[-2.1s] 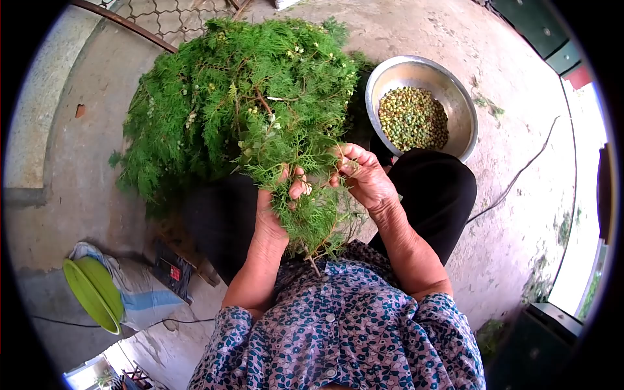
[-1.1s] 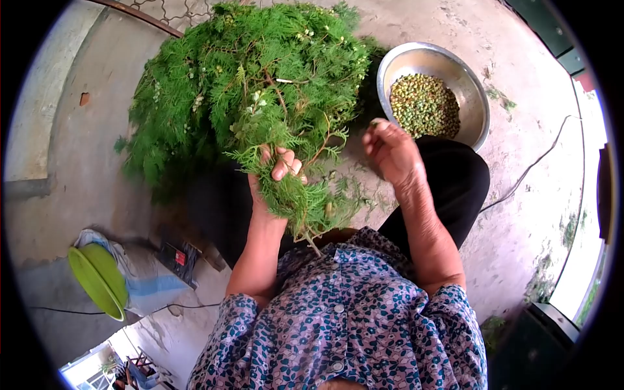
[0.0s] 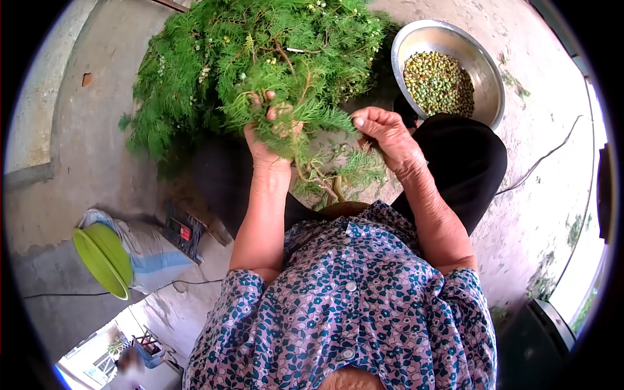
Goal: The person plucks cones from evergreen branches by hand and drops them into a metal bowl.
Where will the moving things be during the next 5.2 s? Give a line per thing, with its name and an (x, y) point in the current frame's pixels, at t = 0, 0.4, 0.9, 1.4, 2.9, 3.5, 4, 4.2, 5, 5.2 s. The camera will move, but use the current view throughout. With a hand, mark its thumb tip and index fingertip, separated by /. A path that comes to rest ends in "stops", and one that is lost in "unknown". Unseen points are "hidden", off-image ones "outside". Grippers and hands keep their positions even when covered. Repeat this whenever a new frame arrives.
evergreen sprig with cones: (288, 117) (300, 104) (316, 101) (320, 101) (320, 105) (327, 115) (330, 119) (324, 120) (319, 120) (319, 125)
left hand: (250, 100)/(267, 97) (298, 82)/(304, 82) (310, 81)/(334, 85) (294, 87)/(321, 83) (314, 101)/(320, 89) (348, 131)/(342, 112) (342, 131)/(337, 102) (327, 109)/(329, 102) (302, 95)/(316, 109) (313, 106)/(320, 115)
right hand: (357, 116)/(353, 120) (378, 100)/(369, 99) (338, 144)/(350, 94) (364, 118)/(357, 109) (350, 146)/(344, 131) (355, 145)/(352, 138) (352, 133)/(347, 125) (347, 147)/(339, 140) (333, 147)/(328, 138) (328, 169)/(318, 162)

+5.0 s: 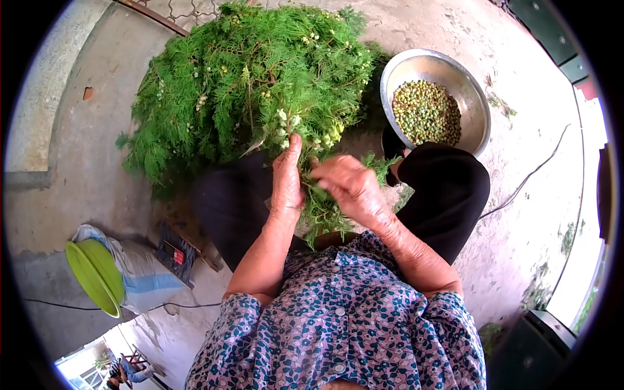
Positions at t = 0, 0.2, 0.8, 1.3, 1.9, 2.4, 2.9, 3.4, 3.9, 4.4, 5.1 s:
left hand: (295, 134)/(308, 146) (305, 144)/(311, 152) (322, 152)/(325, 149) (323, 154)/(327, 154) (327, 156)/(324, 159) (327, 166)/(328, 163) (328, 159)/(326, 155) (317, 156)/(318, 155) (322, 154)/(323, 151) (318, 152)/(320, 150) (326, 157)/(326, 157)
right hand: (323, 183)/(318, 175) (318, 203)/(309, 197) (332, 156)/(331, 163) (338, 157)/(334, 159) (338, 159)/(335, 146) (339, 165)/(332, 151) (348, 155)/(350, 144) (428, 109)/(434, 97) (329, 161)/(330, 163) (430, 115)/(446, 96) (342, 154)/(341, 155)

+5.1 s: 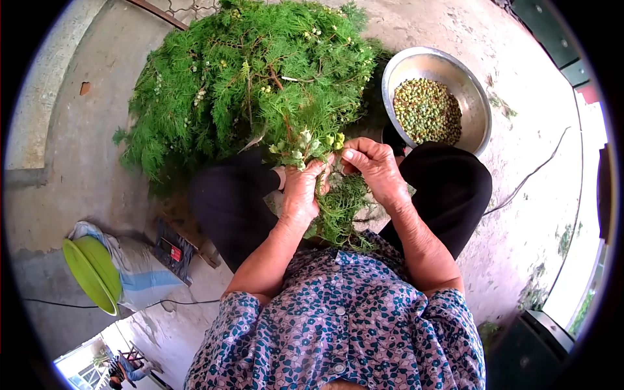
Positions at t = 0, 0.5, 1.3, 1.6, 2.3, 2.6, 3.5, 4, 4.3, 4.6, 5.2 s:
left hand: (329, 155)/(328, 155) (333, 157)/(334, 154) (328, 153)/(334, 159) (324, 150)/(332, 155) (337, 156)/(338, 160) (336, 158)/(338, 163) (342, 162)/(338, 161) (338, 161)/(338, 163) (341, 162)/(339, 163) (341, 168)/(337, 163) (331, 155)/(333, 160)
right hand: (345, 153)/(344, 153) (358, 148)/(359, 130) (352, 155)/(351, 151) (406, 118)/(394, 113) (352, 147)/(352, 140) (379, 132)/(379, 133) (346, 155)/(349, 144) (395, 122)/(395, 113) (377, 138)/(372, 134) (349, 164)/(349, 160) (376, 137)/(374, 135)

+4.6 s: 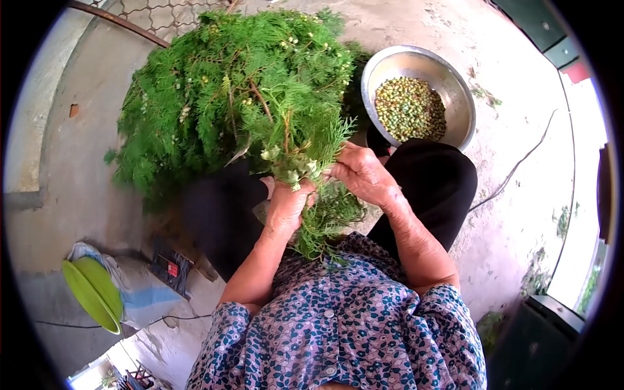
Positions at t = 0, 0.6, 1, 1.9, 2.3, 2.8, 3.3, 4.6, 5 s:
evergreen sprig with cones: (304, 175) (293, 172) (302, 173) (299, 169) (301, 167) (303, 170) (303, 169) (285, 83) (280, 47)
left hand: (319, 174)/(315, 169) (308, 162)/(312, 167) (311, 171)/(304, 167) (311, 171)/(311, 170) (316, 175)/(313, 174) (306, 170)/(310, 170) (306, 168)/(309, 167) (290, 87)/(292, 91) (291, 51)/(291, 54)
right hand: (325, 169)/(326, 165) (351, 140)/(349, 138) (320, 166)/(322, 164) (352, 148)/(349, 141) (335, 158)/(337, 146) (379, 124)/(378, 122) (334, 155)/(333, 157) (362, 61)/(354, 63) (309, 40)/(309, 45)

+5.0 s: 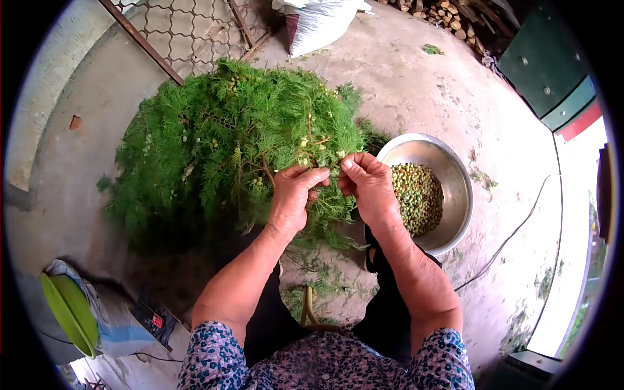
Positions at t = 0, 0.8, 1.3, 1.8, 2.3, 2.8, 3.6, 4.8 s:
evergreen sprig with cones: (314, 161) (302, 154) (309, 156) (310, 160) (309, 157) (310, 155) (308, 154) (314, 157)
left hand: (325, 170)/(324, 173) (307, 150)/(309, 155) (329, 163)/(326, 153) (340, 165)/(334, 152) (330, 171)/(327, 155) (332, 165)/(334, 162) (317, 151)/(316, 151) (319, 156)/(326, 155)
right hand: (346, 161)/(344, 165) (372, 135)/(344, 136) (350, 148)/(352, 129) (343, 153)/(347, 133) (359, 147)/(362, 131) (328, 160)/(331, 155) (336, 157)/(333, 151) (346, 152)/(343, 150)

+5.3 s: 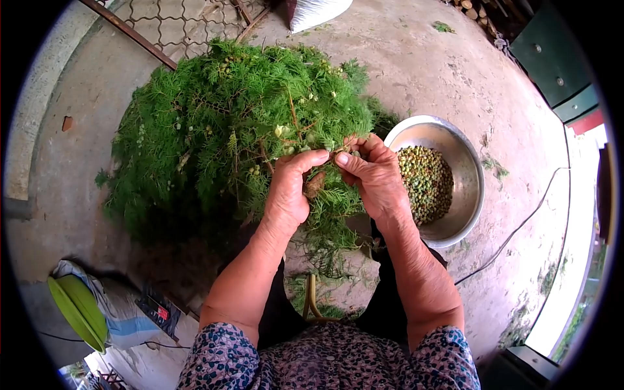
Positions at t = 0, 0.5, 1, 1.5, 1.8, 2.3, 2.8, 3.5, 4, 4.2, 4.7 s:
evergreen sprig with cones: (310, 154) (313, 154) (311, 153) (310, 148) (301, 143) (301, 143) (309, 144) (320, 145) (314, 146) (318, 147) (308, 149)
left hand: (320, 152)/(325, 151) (323, 152)/(330, 150) (320, 150)/(324, 146) (321, 150)/(321, 146) (325, 150)/(324, 144) (328, 149)/(327, 152) (338, 160)/(340, 157) (346, 158)/(345, 153) (334, 146)/(334, 149) (356, 157)/(347, 140) (330, 154)/(327, 144)
right hand: (340, 153)/(348, 148) (338, 157)/(345, 147) (352, 149)/(350, 146) (365, 147)/(357, 152) (348, 159)/(344, 157) (371, 148)/(366, 142) (345, 155)/(349, 146) (372, 149)/(365, 147) (364, 154)/(363, 144) (355, 159)/(361, 153) (405, 139)/(402, 135)

